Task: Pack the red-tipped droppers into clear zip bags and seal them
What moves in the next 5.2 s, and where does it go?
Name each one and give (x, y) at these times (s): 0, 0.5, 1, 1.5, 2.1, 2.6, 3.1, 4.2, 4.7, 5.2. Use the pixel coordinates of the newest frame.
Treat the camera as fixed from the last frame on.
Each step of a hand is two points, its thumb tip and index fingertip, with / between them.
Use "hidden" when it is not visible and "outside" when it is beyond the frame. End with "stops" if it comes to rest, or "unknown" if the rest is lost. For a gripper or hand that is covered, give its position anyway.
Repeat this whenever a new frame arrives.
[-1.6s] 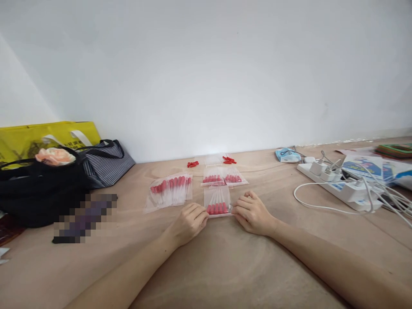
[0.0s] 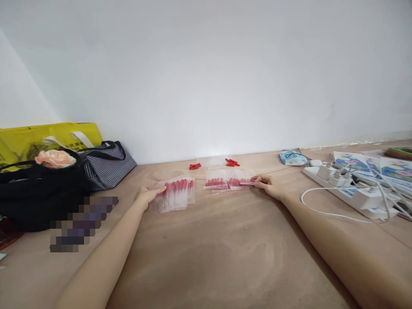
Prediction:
clear zip bag of red-tipped droppers: hidden (161, 198) (194, 194) (217, 212) (217, 208) (215, 211) (214, 207) stops
right hand: (254, 182)/(259, 187) (248, 196)/(252, 202) (231, 212)/(230, 196) (234, 221)/(233, 224) (234, 218)/(237, 224) (230, 225)/(233, 228) (228, 220)/(231, 224) (231, 215)/(227, 217) (230, 216)/(226, 218) (226, 214)/(225, 216)

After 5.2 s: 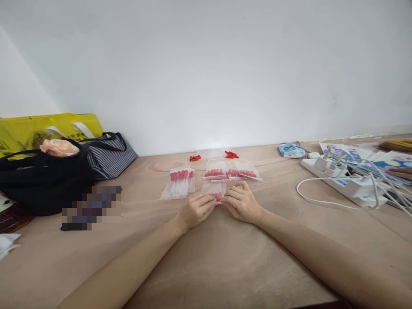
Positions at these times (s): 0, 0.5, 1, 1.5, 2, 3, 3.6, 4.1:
clear zip bag of red-tipped droppers: (214, 192) (212, 193) (214, 192) (217, 198) (212, 169) (207, 172) stops
clear zip bag of red-tipped droppers: (180, 182) (180, 182) (180, 182) (180, 182) (178, 182) (163, 193) (221, 196) (217, 196)
left hand: (216, 204)/(218, 205) (216, 206)/(218, 207) (204, 205)/(205, 207) (194, 197)/(191, 197) (179, 190)/(173, 179) (168, 176)/(161, 176) (216, 200)/(211, 205) (208, 209)/(210, 213)
right hand: (223, 201)/(222, 203) (224, 202)/(222, 205) (227, 203)/(227, 206) (233, 204)/(235, 207) (219, 176)/(219, 177) (232, 199)/(231, 201) (235, 203)/(227, 199) (230, 208)/(233, 210)

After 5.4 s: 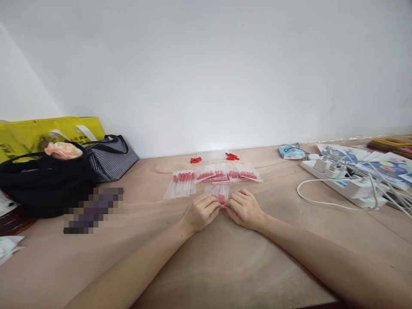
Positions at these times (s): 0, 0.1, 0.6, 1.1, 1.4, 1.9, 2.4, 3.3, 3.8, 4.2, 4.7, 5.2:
clear zip bag of red-tipped droppers: (220, 195) (219, 195) (219, 196) (219, 196) (219, 196) (219, 196) (218, 196) (216, 201) (220, 193) (202, 172) (189, 175) (191, 175)
clear zip bag of red-tipped droppers: (185, 184) (185, 184) (185, 184) (185, 184) (185, 184) (185, 184) (185, 184) (186, 183) (185, 181) (170, 195) (165, 198) (161, 195)
clear zip bag of red-tipped droppers: (174, 187) (174, 187) (174, 187) (174, 187) (174, 187) (174, 187) (174, 187) hidden hidden (164, 195) (160, 193) (160, 193)
left hand: (219, 207)/(221, 208) (220, 206)/(221, 208) (219, 208)/(218, 210) (217, 206)/(218, 207) (219, 209)/(220, 209) (218, 209)/(220, 210) (216, 208)/(217, 209) (183, 182)/(183, 176) (192, 175)/(193, 172) (177, 182)/(177, 178) (167, 187)/(155, 181) (169, 175)/(166, 174)
right hand: (227, 205)/(228, 209) (227, 205)/(228, 209) (228, 206)/(228, 210) (229, 206)/(229, 209) (226, 206)/(226, 210) (225, 207)/(224, 209) (226, 205)/(226, 209) (235, 205)/(235, 207) (236, 204)/(236, 206) (210, 182)/(208, 182) (201, 188)/(194, 183) (230, 208)/(223, 206)

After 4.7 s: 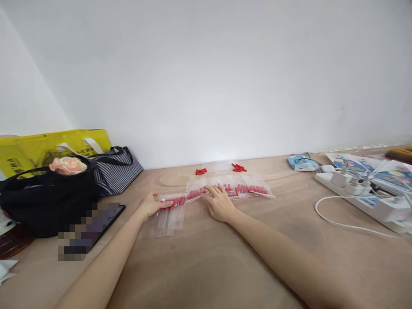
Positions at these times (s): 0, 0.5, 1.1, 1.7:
clear zip bag of red-tipped droppers: (171, 215) (167, 216) (235, 223) (231, 222)
left hand: (174, 203)/(160, 195) (176, 192)/(173, 189) (229, 229)/(227, 234) (219, 236)/(223, 239)
right hand: (209, 203)/(202, 198) (243, 230)/(236, 227) (251, 231)/(242, 227) (247, 235)/(251, 240)

